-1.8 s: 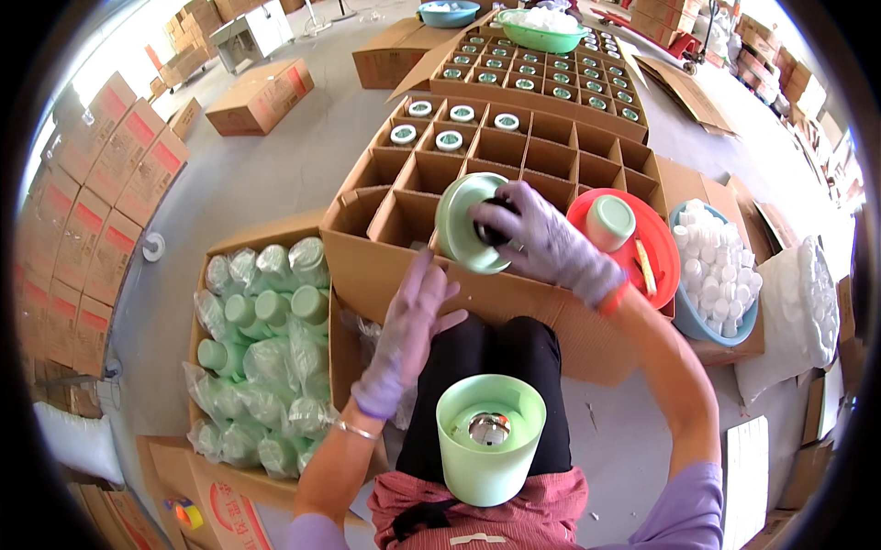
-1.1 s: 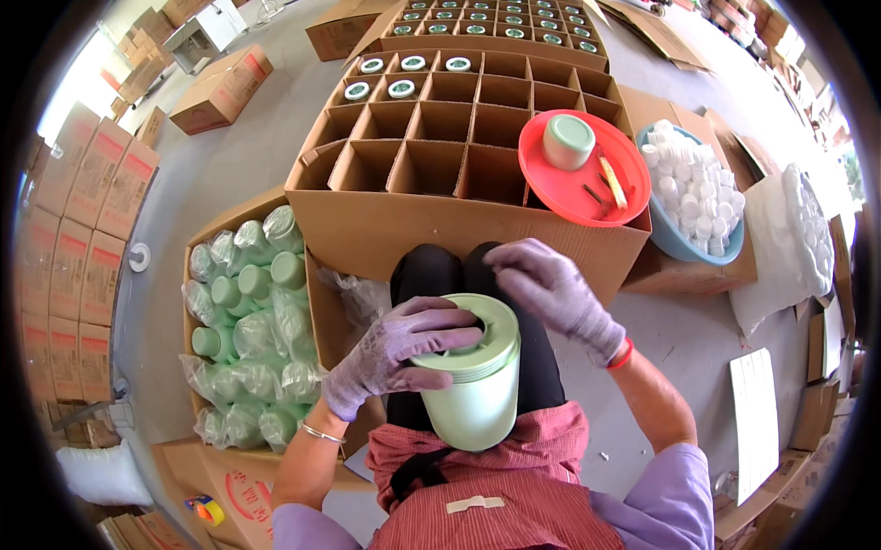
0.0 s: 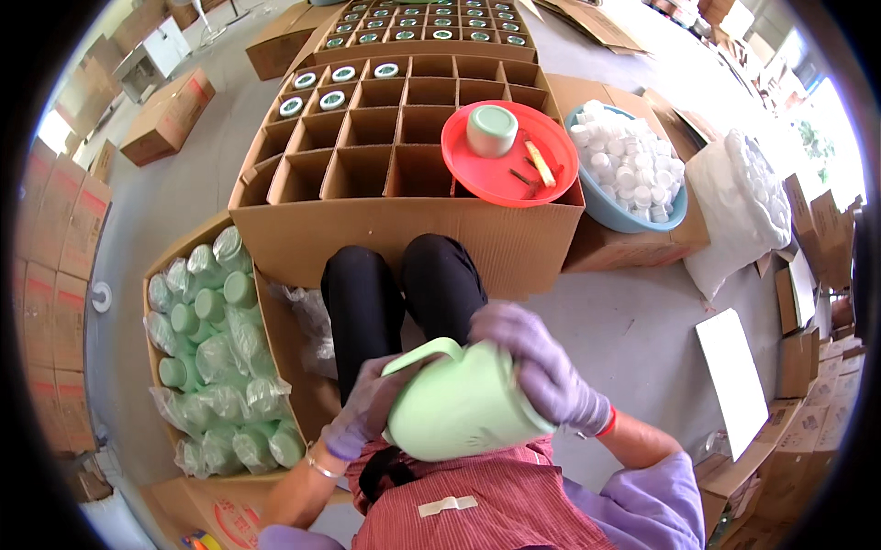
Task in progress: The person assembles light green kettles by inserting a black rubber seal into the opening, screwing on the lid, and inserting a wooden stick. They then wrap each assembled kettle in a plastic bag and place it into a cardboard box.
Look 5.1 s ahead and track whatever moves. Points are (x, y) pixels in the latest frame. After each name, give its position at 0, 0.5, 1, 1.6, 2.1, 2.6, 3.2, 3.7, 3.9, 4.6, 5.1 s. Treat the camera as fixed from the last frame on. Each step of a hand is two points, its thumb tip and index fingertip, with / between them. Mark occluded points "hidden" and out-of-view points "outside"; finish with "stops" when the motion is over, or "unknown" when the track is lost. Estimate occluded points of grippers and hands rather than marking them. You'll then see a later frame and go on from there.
light green thermos kettle body: (461, 406) (449, 318) (444, 307) (396, 287) (351, 318) (342, 302) (350, 313) (375, 283) (382, 290) (349, 278) (349, 269)
green base cap with black plug: (530, 389) (531, 306) (525, 290) (473, 273) (387, 288) (379, 274) (399, 292) (440, 260) (433, 243) (290, 218) (287, 267)
red two-pronged wrench: (529, 179) (529, 179) (529, 179) (529, 179) (535, 181) (451, 276) (462, 318) (467, 236) (518, 183) (532, 178) (532, 178)
left hand: (431, 391)/(440, 353) (405, 309)/(414, 291) (399, 311)/(412, 294) (326, 287)/(331, 264) (291, 309)/(289, 291) (301, 265)/(314, 273) (319, 276)/(326, 281) (312, 280)/(302, 251) (319, 294)/(317, 222) (316, 334)/(319, 314) (342, 340)/(348, 315)
right hand: (508, 368)/(491, 327) (526, 263)/(497, 232) (520, 256)/(482, 222) (480, 219)/(477, 188) (552, 177)/(541, 172) (447, 266)/(432, 256) (441, 299)/(430, 291) (444, 238)/(452, 248) (524, 190)/(524, 179) (624, 183)/(626, 172) (450, 285)/(461, 244)

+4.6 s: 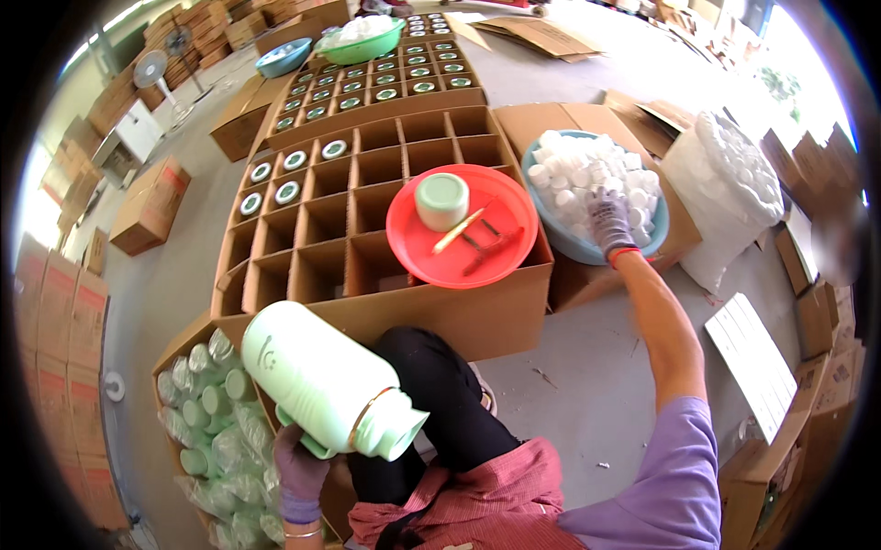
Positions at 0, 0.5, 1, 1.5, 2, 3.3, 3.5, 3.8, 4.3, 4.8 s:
light green thermos kettle body: (328, 378) (319, 383) (305, 359) (357, 426) (298, 354) (338, 388) (330, 382) (336, 388) (426, 470) (426, 470)
green base cap with black plug: (259, 334) (269, 379) (283, 425) (301, 469) hidden (297, 429) (266, 426) (334, 461) hidden hidden
light green cup lid: (442, 201) (442, 201) (442, 201) (442, 201) (354, 320) (391, 317) (401, 327) (339, 286) (387, 415) (387, 415)
left hand: (307, 432)/(309, 412) (329, 439)/(331, 415) (347, 430)/(338, 410) (341, 451)/(340, 421) (329, 429)/(319, 410) (310, 425)/(316, 408) (327, 430)/(322, 410) (331, 421)/(335, 399) (294, 461)/(293, 443) (322, 420)/(311, 411)
right hand: (595, 211)/(595, 197) (409, 391)/(409, 353) (408, 325)/(401, 284) (372, 306)/(366, 298) (379, 333)/(354, 255) (369, 257)/(369, 259) (438, 223)/(452, 223) (357, 263)/(341, 258) (359, 364)/(362, 370) (345, 348)/(332, 345)

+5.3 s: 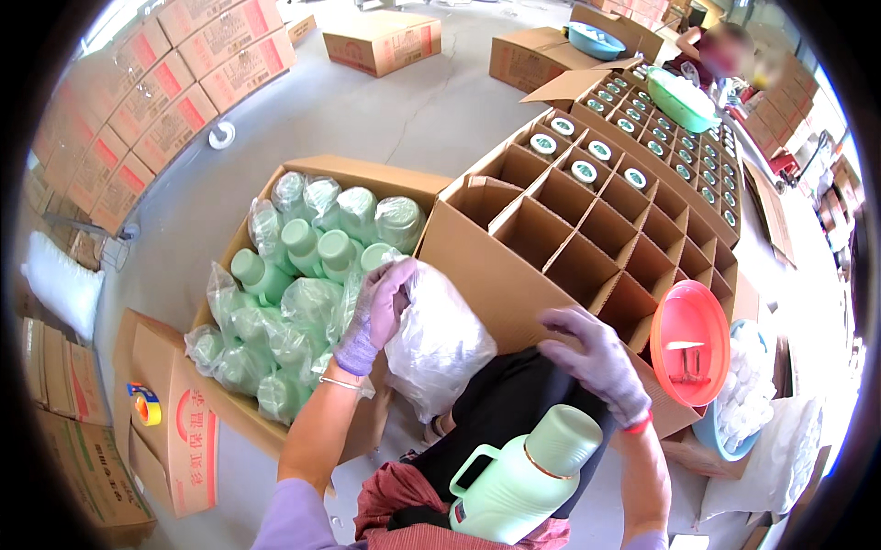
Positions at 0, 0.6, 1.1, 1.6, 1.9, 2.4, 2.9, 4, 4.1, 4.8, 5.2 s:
light green thermos kettle body: (512, 495) (512, 495) (512, 495) (512, 495) (506, 482) (508, 478) (274, 329) (288, 290) (291, 288) (275, 282) (275, 282)
light green cup lid: (563, 440) (563, 440) (563, 440) (563, 440) (557, 432) (552, 425) (349, 291) hidden hidden hidden hidden
clear plastic bag: (435, 337) (581, 236) (600, 257) (569, 322) (526, 446) (512, 464) (269, 330) (286, 287) (289, 285) (273, 278) (273, 278)
left hand: (411, 269)/(419, 275) (526, 366)/(530, 283) (519, 262)/(528, 247) (522, 332)/(530, 300) (455, 473)/(462, 439) (459, 471)/(472, 441) (276, 376)/(288, 382) (270, 297)/(262, 296) (273, 298)/(264, 296) (248, 280)/(246, 279) (256, 291)/(259, 291)
right hand: (540, 352)/(543, 317) (632, 264)/(607, 248) (675, 262)/(672, 242) (627, 374)/(643, 348) (525, 527)/(533, 521) (511, 547)/(512, 541) (416, 411)/(404, 389) (515, 379)/(511, 364) (518, 378)/(514, 363) (497, 379)/(493, 364) (515, 381)/(509, 368)

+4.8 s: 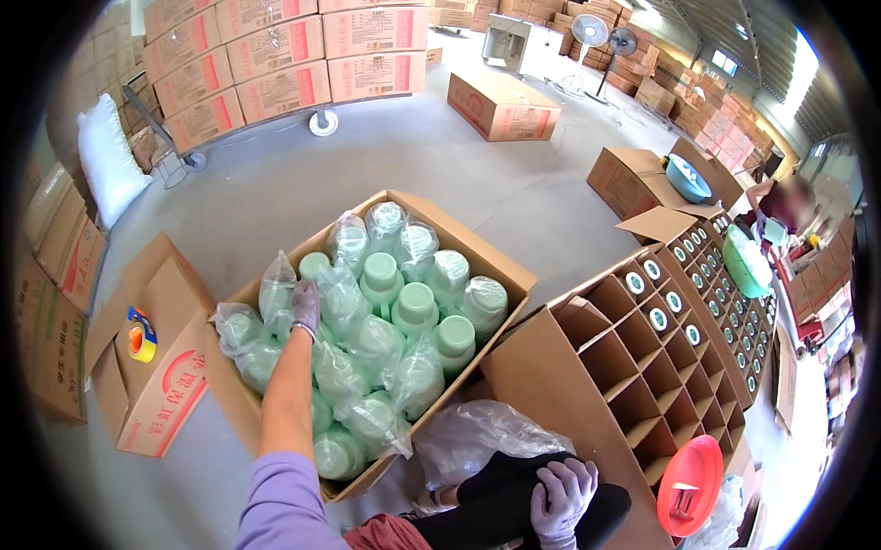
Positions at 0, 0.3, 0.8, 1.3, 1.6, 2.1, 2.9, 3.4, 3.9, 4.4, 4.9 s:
light green thermos kettle body: (317, 280) (324, 291) (320, 277) (502, 486) outside outside (642, 504) (652, 467) (669, 445) (664, 434) (652, 404)
light green cup lid: (315, 267) (323, 273) (316, 252) (584, 487) outside (709, 465) stops
knife with pale wooden handle: (686, 487) (686, 487) (686, 487) (686, 487) (686, 487) (686, 487) (682, 508) outside (623, 541) (579, 547) outside
left hand: (316, 283)/(314, 279) (317, 295)/(319, 296) (318, 289)/(311, 286) (462, 401)/(511, 396) (579, 515)/(590, 515) outside/(534, 508) (595, 541)/(648, 474) (607, 509)/(664, 477) (606, 496)/(655, 485) (582, 507)/(608, 517) (561, 496)/(571, 507)
right hand: (546, 485)/(550, 472) (557, 490)/(557, 478) (550, 489)/(550, 478) (512, 543)/(621, 451) outside/(593, 533) (704, 462)/(718, 461) (690, 480)/(688, 484) outside/(636, 531) outside/(619, 529) outside/(581, 548) outside/(573, 538)

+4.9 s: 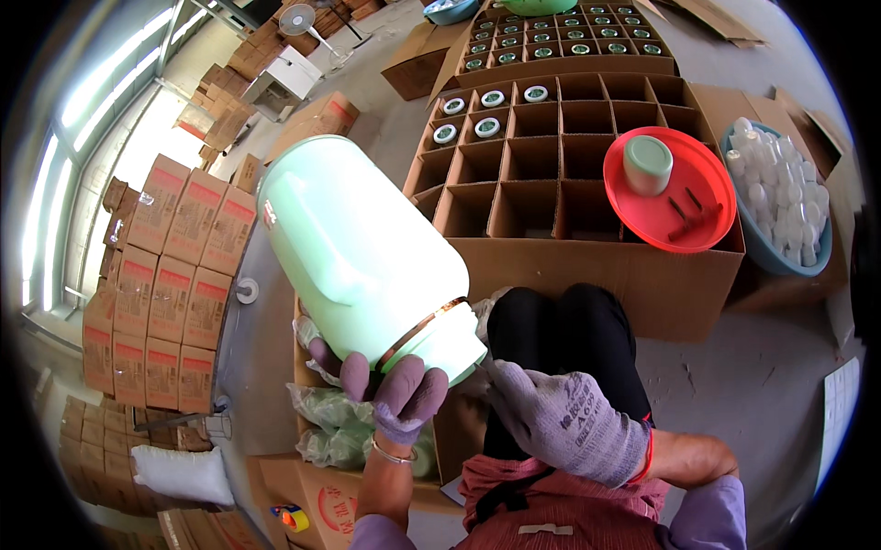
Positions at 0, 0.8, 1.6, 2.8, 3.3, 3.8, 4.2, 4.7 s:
light green thermos kettle body: (365, 254) (389, 257) (428, 262) (482, 270) (546, 431) (537, 417) (537, 417) (540, 400)
knife with pale wooden handle: (510, 405) (528, 432) (511, 442) (681, 186) (671, 185) stops
green base cap with black plug: hidden hidden hidden (557, 219) (550, 383) (546, 381) (505, 273) (548, 174)
left hand: (455, 357)/(412, 371) (462, 346)/(405, 352) (503, 336)/(428, 334) (395, 346)/(397, 308) (519, 383)/(535, 351) (477, 417)/(492, 362) (481, 313)/(493, 277) (563, 359)/(579, 318)
right hand: (497, 406)/(500, 381) (469, 397)/(458, 417) (476, 392)/(450, 414) (667, 183)/(679, 154) (549, 429)/(547, 409) (620, 381)/(614, 326) (532, 311)/(490, 284) (542, 174)/(557, 155)

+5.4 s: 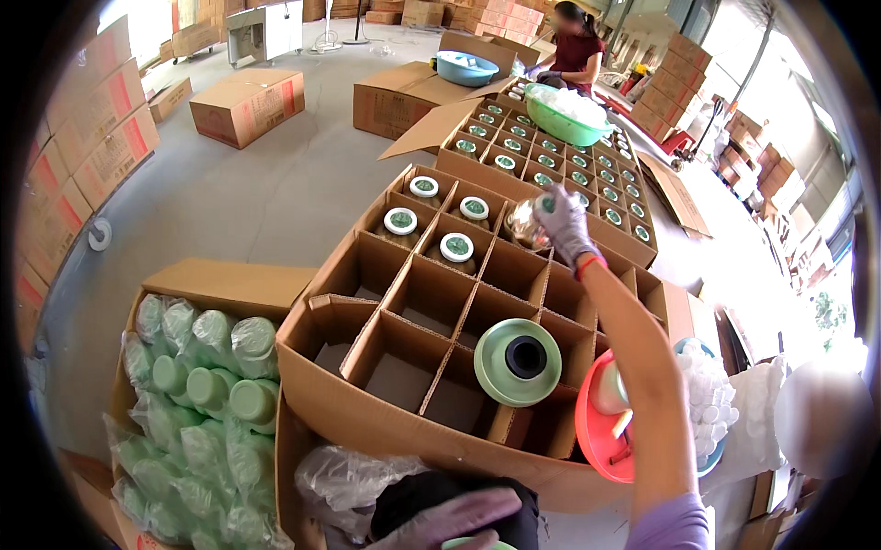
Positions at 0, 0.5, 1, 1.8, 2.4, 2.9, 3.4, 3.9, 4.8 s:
light green thermos kettle body: (475, 544) outside outside outside outside outside outside outside outside
green base cap with black plug: (518, 362) (518, 362) (518, 362) (518, 362) (518, 362) (512, 343) (512, 519) outside outside
silver glass vacuum liner: (531, 221) (484, 475) outside outside outside outside outside hidden hidden
left hand: (491, 537)/(515, 499) (397, 405)/(472, 399) outside outside/(334, 538) outside/(370, 521) outside/(496, 545) outside/(540, 547) outside outside
right hand: (534, 206)/(542, 189) outside/(525, 518) outside outside outside (523, 354)/(494, 329) (508, 524)/(488, 501) outside/(436, 544) outside

